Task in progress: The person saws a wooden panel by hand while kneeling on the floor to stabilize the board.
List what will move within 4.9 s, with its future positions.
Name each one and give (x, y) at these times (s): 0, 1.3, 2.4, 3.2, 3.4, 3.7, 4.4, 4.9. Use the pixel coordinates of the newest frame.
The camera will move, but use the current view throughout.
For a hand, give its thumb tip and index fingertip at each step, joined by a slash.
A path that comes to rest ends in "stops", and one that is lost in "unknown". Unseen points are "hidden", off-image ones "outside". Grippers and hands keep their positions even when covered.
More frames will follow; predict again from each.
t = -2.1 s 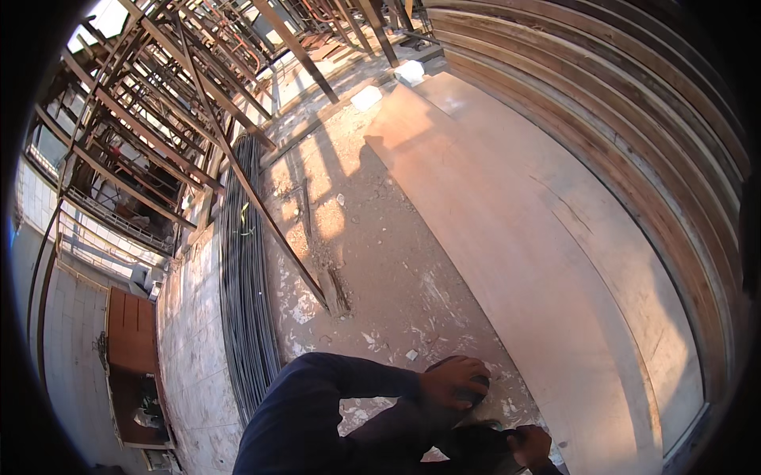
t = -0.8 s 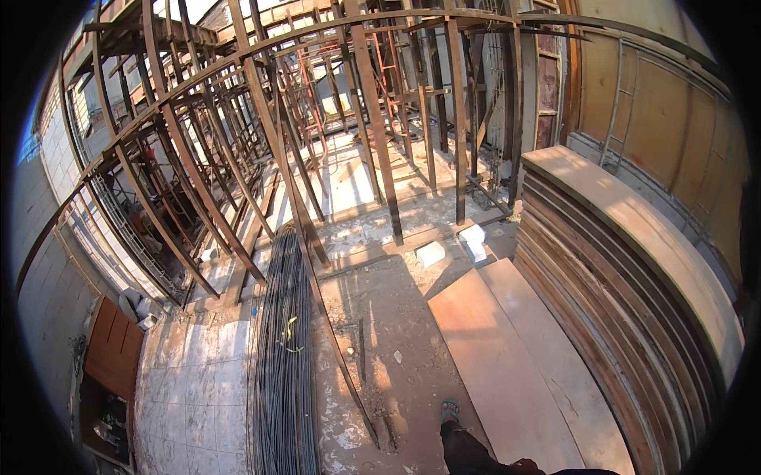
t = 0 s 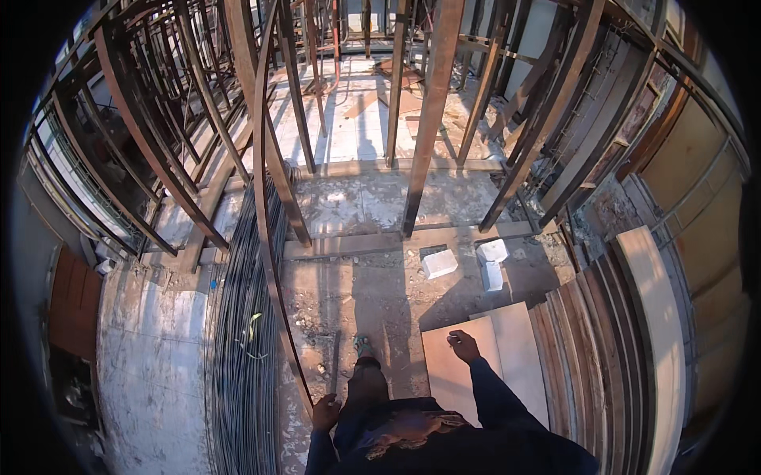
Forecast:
hand saw with white handle: hidden hidden (317, 73) (317, 73) (317, 73) (317, 73) (313, 78) (331, 66)
left hand: (339, 401)/(333, 395) (331, 141)/(330, 141) (357, 57)/(356, 58) (317, 34)/(312, 37) (322, 47)/(317, 51) (347, 97)/(347, 101) (363, 108)/(366, 113) (321, 42)/(316, 44)
right hand: (447, 339)/(450, 335) (384, 159)/(390, 164) (385, 85)/(388, 88) (370, 68)/(372, 70) (353, 73)/(353, 74) (340, 84)/(337, 83) (329, 82)/(323, 81) (344, 81)/(342, 81)

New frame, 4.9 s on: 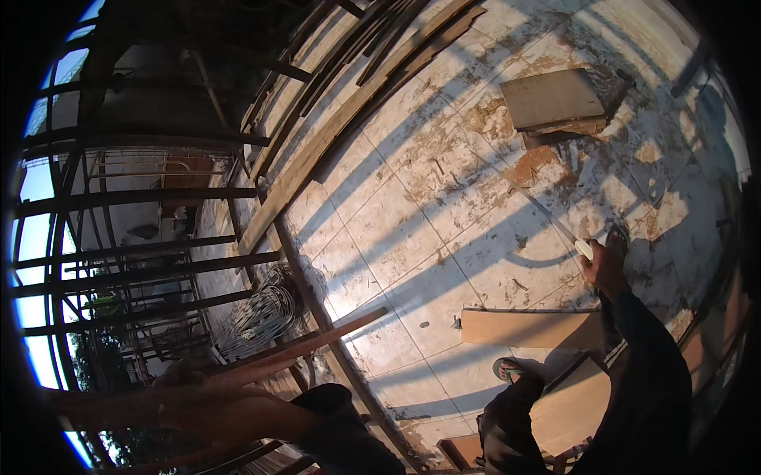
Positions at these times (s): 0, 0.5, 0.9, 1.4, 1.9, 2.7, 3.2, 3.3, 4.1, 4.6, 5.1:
hand saw with white handle: (559, 226) (460, 404) outside outside (275, 448) (233, 424) (221, 421) (221, 420) (227, 408) (222, 406) (220, 398)
left hand: (219, 384)/(209, 361) (260, 375)/(197, 338) (468, 459)/(450, 458) outside/(487, 470) outside (283, 428)/(289, 427) (265, 442)/(270, 442) (258, 438)/(262, 437) (238, 425)/(246, 430) (233, 423)/(237, 425) (221, 417)/(223, 417)
right hand: (583, 259)/(590, 243) (539, 366)/(543, 352) (498, 423)/(484, 401) (352, 470)/(337, 451) (304, 434)/(304, 426) (235, 419)/(236, 415) (217, 421)/(218, 418) (216, 420)/(217, 418) (224, 408)/(222, 403) (220, 405)/(218, 402) (215, 396)/(214, 394)

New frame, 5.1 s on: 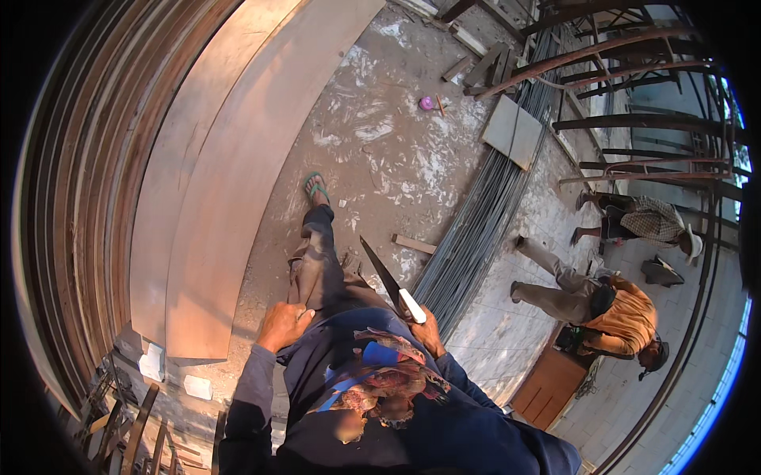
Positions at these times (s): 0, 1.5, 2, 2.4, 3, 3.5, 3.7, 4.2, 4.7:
hand saw with white handle: (391, 285) (361, 64) (347, 58) (350, 60) (343, 56) (346, 60) (343, 59) (349, 65) (351, 65)
long plywood panel: (244, 166) (280, 86) (289, 83) stops
left hand: (316, 312)/(304, 316) (248, 82)/(229, 88) (281, 83)/(254, 86) (290, 85)/(262, 87) (278, 70)/(254, 75) (281, 56)/(263, 65) (284, 53)/(268, 57) stops
right hand: (405, 315)/(413, 311) (394, 91)/(400, 87) (390, 85)/(391, 81) (384, 83)/(381, 65) (374, 79)/(366, 66) (377, 83)/(373, 69) (375, 85)/(370, 70) (381, 89)/(375, 73) (383, 89)/(377, 73)

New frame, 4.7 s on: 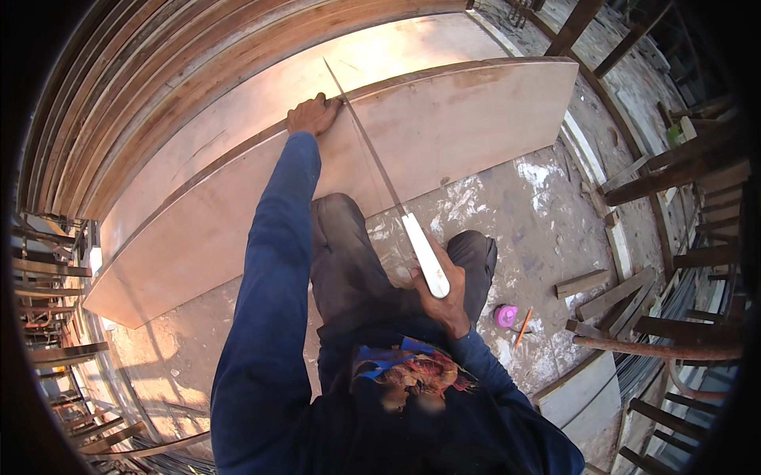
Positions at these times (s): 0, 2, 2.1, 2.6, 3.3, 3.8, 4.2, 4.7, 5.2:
hand saw with white handle: (389, 186) (365, 139) (365, 133) (381, 170) (352, 117) (349, 98) (378, 155) (373, 164) (380, 182)
left hand: (340, 101)/(323, 104) (342, 127)/(320, 103) (339, 136)/(317, 103) (340, 137)/(312, 115) stops
right hand: (417, 271)/(426, 234) (386, 215)/(397, 172) (386, 211)/(397, 170) (405, 249)/(413, 214) (385, 200)/(389, 160) (379, 181)/(384, 148) (402, 231)/(407, 196) (400, 241)/(403, 200) (410, 259)/(413, 219)

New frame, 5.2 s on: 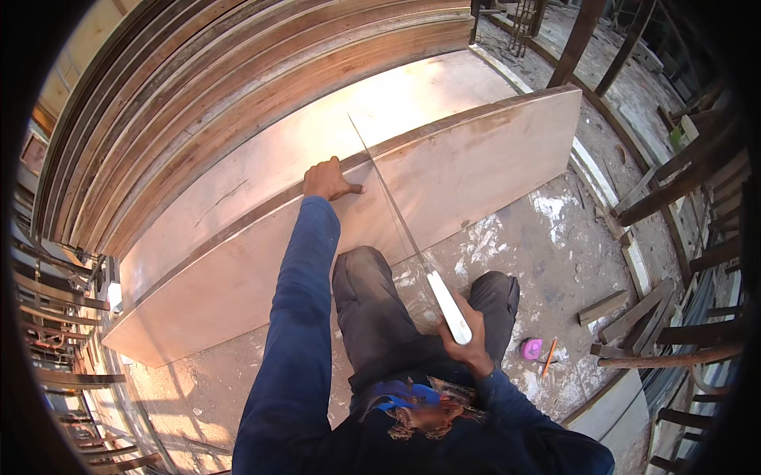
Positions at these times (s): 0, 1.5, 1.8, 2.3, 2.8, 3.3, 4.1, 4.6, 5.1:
hand saw with white handle: (410, 237) (431, 266) (370, 154) (366, 146) (385, 179) (365, 146) (424, 257) stops
right hand: (441, 308)/(444, 271) (463, 342)/(465, 306) (411, 239)/(413, 207) (400, 217)/(401, 184) (419, 256)/(420, 221) (406, 225)/(406, 190) (450, 319)/(452, 285) (457, 328)/(460, 297) (459, 333)/(461, 298)

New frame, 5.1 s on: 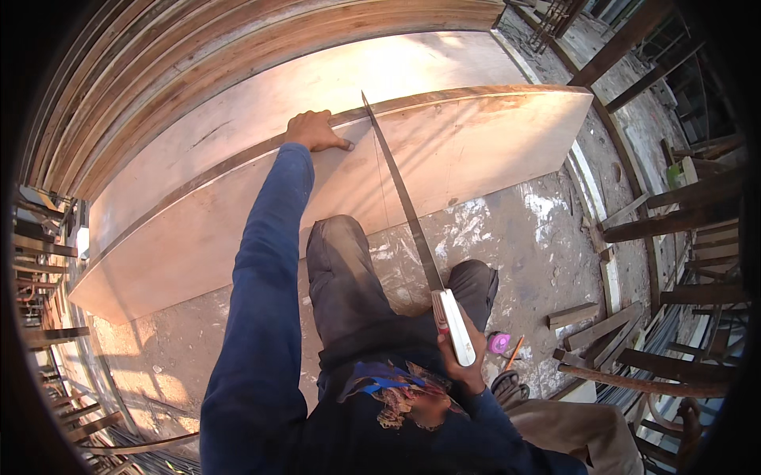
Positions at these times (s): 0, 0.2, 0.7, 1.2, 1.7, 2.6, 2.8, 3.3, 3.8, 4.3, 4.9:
hand saw with white handle: (421, 241) (371, 103) (377, 117) (382, 134) (388, 152) (414, 241) (375, 120) (373, 109) (385, 143) (388, 156) (376, 124)
long plywood panel: (333, 178) (334, 180) (336, 179) (336, 177) (337, 174) (364, 182) (358, 173) (343, 181) (339, 179) stops
right hand: (440, 324)/(449, 288) (398, 193)/(404, 155) (400, 206)/(410, 166) (406, 217)/(414, 180) (410, 230)/(416, 190) (433, 327)/(444, 288) (396, 212)/(406, 170) (398, 199)/(404, 161) (406, 222)/(412, 181) (410, 235)/(414, 193) (402, 215)/(407, 175)

